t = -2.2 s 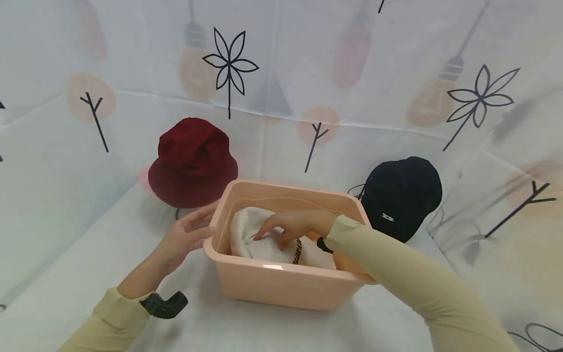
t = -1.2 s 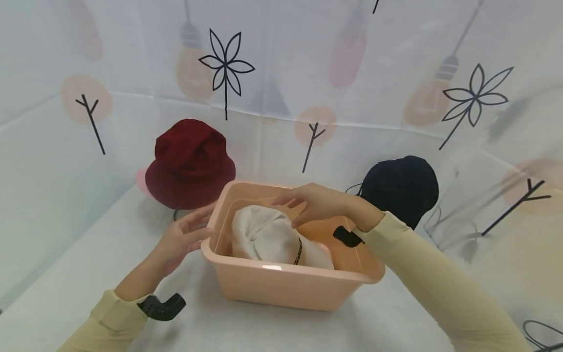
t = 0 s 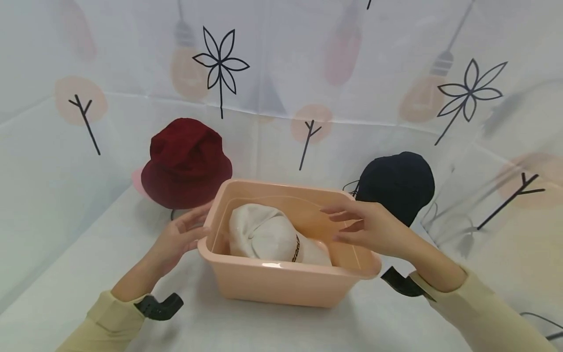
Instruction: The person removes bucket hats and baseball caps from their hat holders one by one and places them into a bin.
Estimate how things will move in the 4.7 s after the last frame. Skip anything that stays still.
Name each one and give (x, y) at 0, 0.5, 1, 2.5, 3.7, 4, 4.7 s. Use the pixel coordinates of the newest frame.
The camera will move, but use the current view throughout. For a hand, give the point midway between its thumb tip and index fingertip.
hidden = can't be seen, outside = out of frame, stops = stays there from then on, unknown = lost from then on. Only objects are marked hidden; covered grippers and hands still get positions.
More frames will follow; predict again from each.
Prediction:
right hand: (336, 227) (360, 235) (382, 235) (417, 205) (429, 189) (426, 188) (419, 193)

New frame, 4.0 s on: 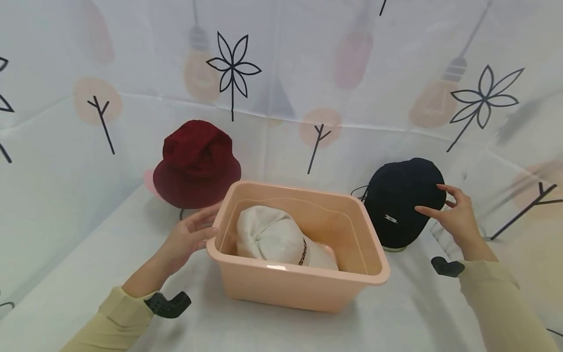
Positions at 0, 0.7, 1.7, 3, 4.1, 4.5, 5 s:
navy baseball cap with white R: (404, 198) (403, 199) (400, 201) (421, 196) (419, 173) (407, 171) (382, 175)
right hand: (437, 194) (430, 200) (448, 185) (481, 170) (488, 141) (477, 136) (446, 136)

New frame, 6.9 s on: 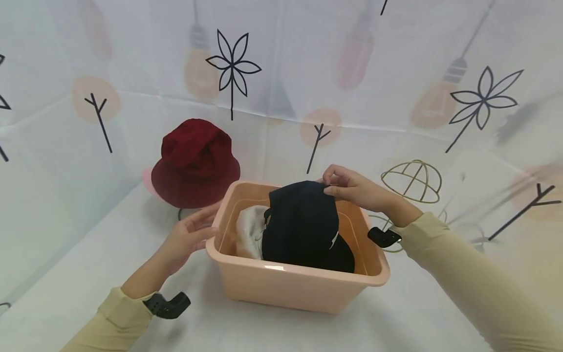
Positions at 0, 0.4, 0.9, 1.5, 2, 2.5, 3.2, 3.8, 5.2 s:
navy baseball cap with white R: (304, 226) (292, 228) (293, 231) (284, 234) (282, 239) (281, 242) (284, 238) stops
right hand: (334, 188) (324, 199) (322, 210) (299, 228) (283, 240) (278, 244) (285, 234) (296, 214) (359, 225)

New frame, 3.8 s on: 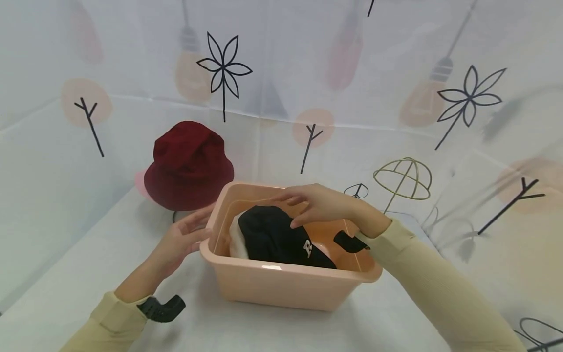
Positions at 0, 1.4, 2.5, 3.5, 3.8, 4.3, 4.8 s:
left hand: (222, 217) (222, 218) (222, 218) (205, 218) (195, 213) (182, 197) (176, 181)
right hand: (289, 214) (351, 223) (373, 228) (368, 229) stops

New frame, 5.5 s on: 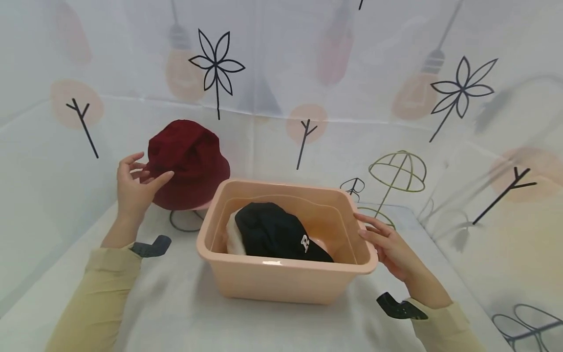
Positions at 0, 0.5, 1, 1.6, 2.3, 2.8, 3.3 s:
dark red bucket hat: (186, 164) (186, 164) (188, 165) (187, 164) (188, 149) (189, 137) (204, 107)
left hand: (162, 162) (175, 160) (175, 160) (167, 154) (164, 130) (167, 115) (178, 85)

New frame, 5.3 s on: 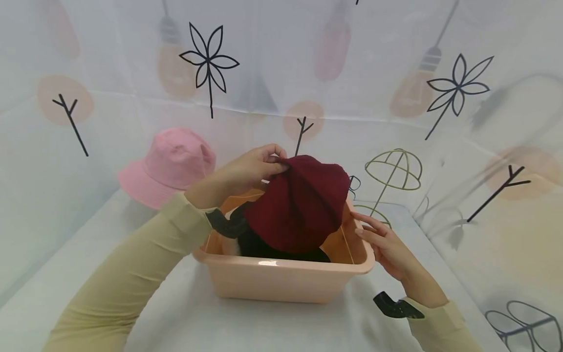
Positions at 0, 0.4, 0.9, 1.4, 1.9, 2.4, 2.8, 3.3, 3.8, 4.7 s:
dark red bucket hat: (299, 204) (301, 214) (298, 222) (300, 231) (304, 234) (296, 235) stops
left hand: (295, 166) (294, 184) (291, 198) (314, 230) (303, 240) (304, 224) (297, 210) (275, 185) (246, 169) (188, 144)

